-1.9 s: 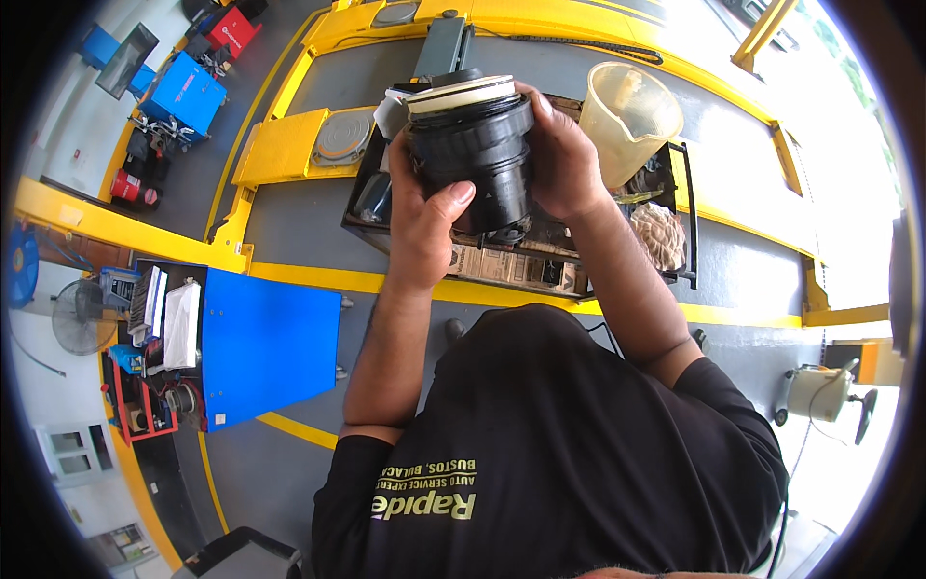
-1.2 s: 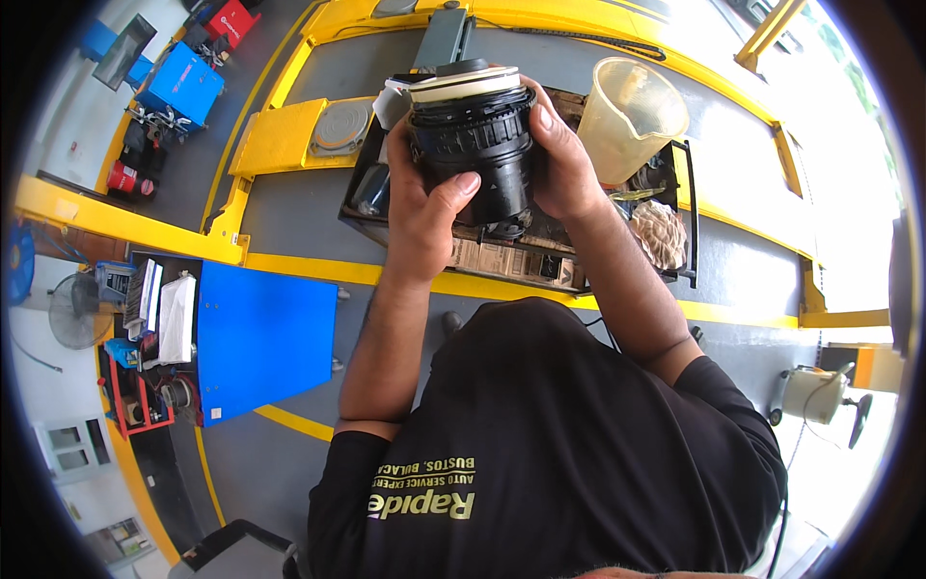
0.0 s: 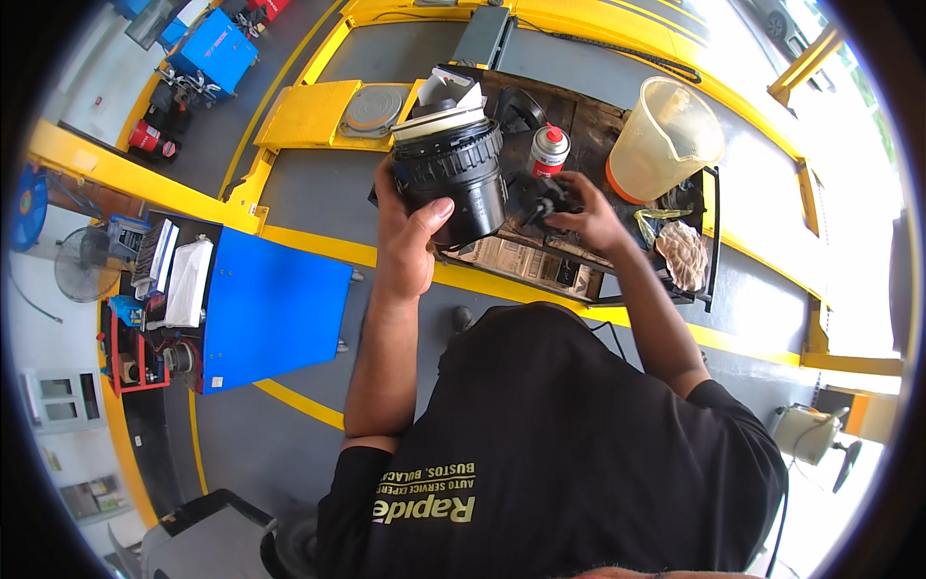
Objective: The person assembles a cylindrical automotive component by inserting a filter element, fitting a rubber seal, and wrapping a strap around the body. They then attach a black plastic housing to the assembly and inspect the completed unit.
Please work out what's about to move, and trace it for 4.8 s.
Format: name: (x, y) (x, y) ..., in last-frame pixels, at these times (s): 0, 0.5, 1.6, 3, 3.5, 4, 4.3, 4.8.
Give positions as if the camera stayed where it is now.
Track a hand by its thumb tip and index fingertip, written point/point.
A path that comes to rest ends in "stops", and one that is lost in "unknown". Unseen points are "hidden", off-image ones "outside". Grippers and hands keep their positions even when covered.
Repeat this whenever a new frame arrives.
black cylindrical filter canister with cream filter element: (450, 175) (501, 175) (471, 222) (458, 213) (458, 217) (466, 225) (466, 226) (457, 224)
black plastic filter housing cap with hose ports: (544, 201) (594, 52) (557, 96) (588, 62) (602, 108) (640, 185) (642, 189) (654, 155)
left hand: (443, 201)/(418, 148) (489, 207)/(469, 134) (452, 265)/(435, 175) (428, 263)/(423, 168) (428, 267)/(423, 172) (441, 274)/(432, 180) (440, 274)/(432, 180) (426, 269)/(425, 182)
right hand: (549, 221)/(553, 175) (608, 58)/(579, 2) (608, 88)/(552, 66) (598, 30)/(581, 80) (634, 108)/(604, 82) (695, 222)/(612, 129) (699, 227)/(617, 137) (702, 223)/(650, 114)

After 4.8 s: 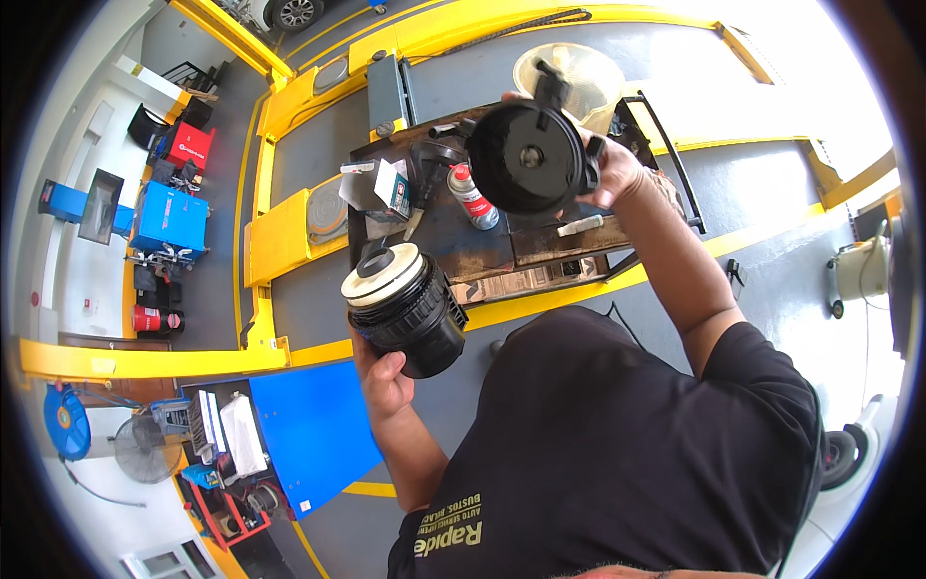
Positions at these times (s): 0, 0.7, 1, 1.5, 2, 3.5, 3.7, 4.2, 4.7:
black cylindrical filter canister with cream filter element: (405, 310) (420, 304) (427, 307) (455, 307) (452, 310) (486, 311) stops
black plastic filter housing cap with hose ports: (527, 153) (536, 203) (535, 205) (520, 203) (528, 209) (485, 218) (480, 214) (467, 217) (465, 220)
left hand: (395, 361)/(365, 288) (398, 351)/(384, 285) (407, 356)/(392, 286) (440, 359)/(412, 278) (437, 358)/(414, 282) (506, 346)/(458, 262) (501, 343)/(459, 261) (490, 347)/(459, 258) (453, 335)/(457, 260)
right hand: (606, 188)/(507, 113) (584, 276)/(513, 144) (586, 268)/(503, 146) (569, 258)/(497, 148) (568, 260)/(501, 160) (545, 266)/(457, 178) (535, 261)/(446, 176) (519, 256)/(434, 169) (520, 260)/(434, 171)

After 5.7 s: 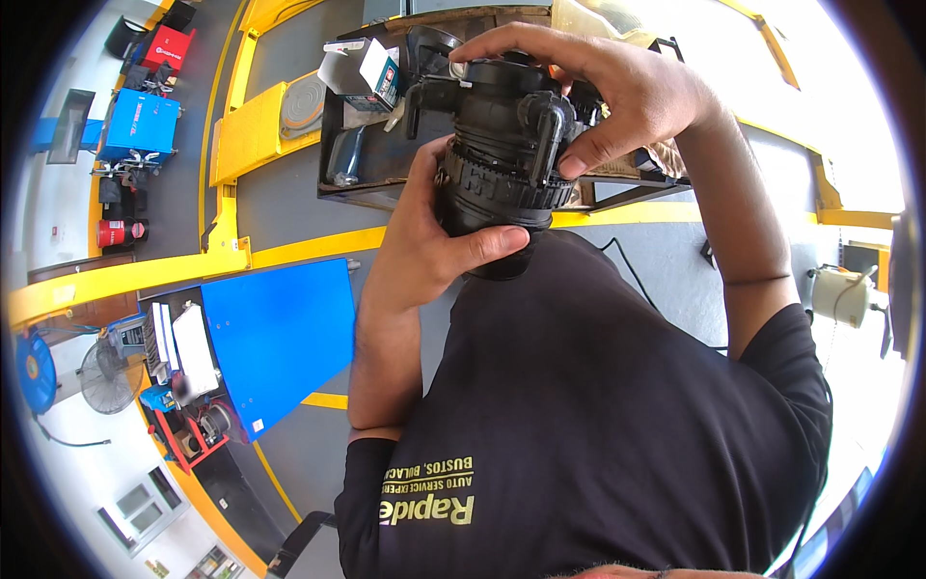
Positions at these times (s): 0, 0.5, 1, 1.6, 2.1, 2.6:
black cylindrical filter canister with cream filter element: (492, 207) (496, 206) (483, 187) (448, 197) (482, 291) (525, 327)
black plastic filter housing cap with hose ports: (503, 113) (509, 115) (547, 121) (528, 143) (508, 256) (541, 308)
left hand: (522, 237)/(480, 144) (508, 223)/(485, 143) (450, 189)/(444, 134) (374, 168)/(377, 163) (446, 279)/(454, 281) (511, 315)/(515, 319)
right hand: (566, 171)/(466, 56) (540, 149)/(474, 63) (556, 134)/(515, 81) (535, 204)/(506, 89) (492, 242)/(486, 243) (528, 296)/(532, 302)

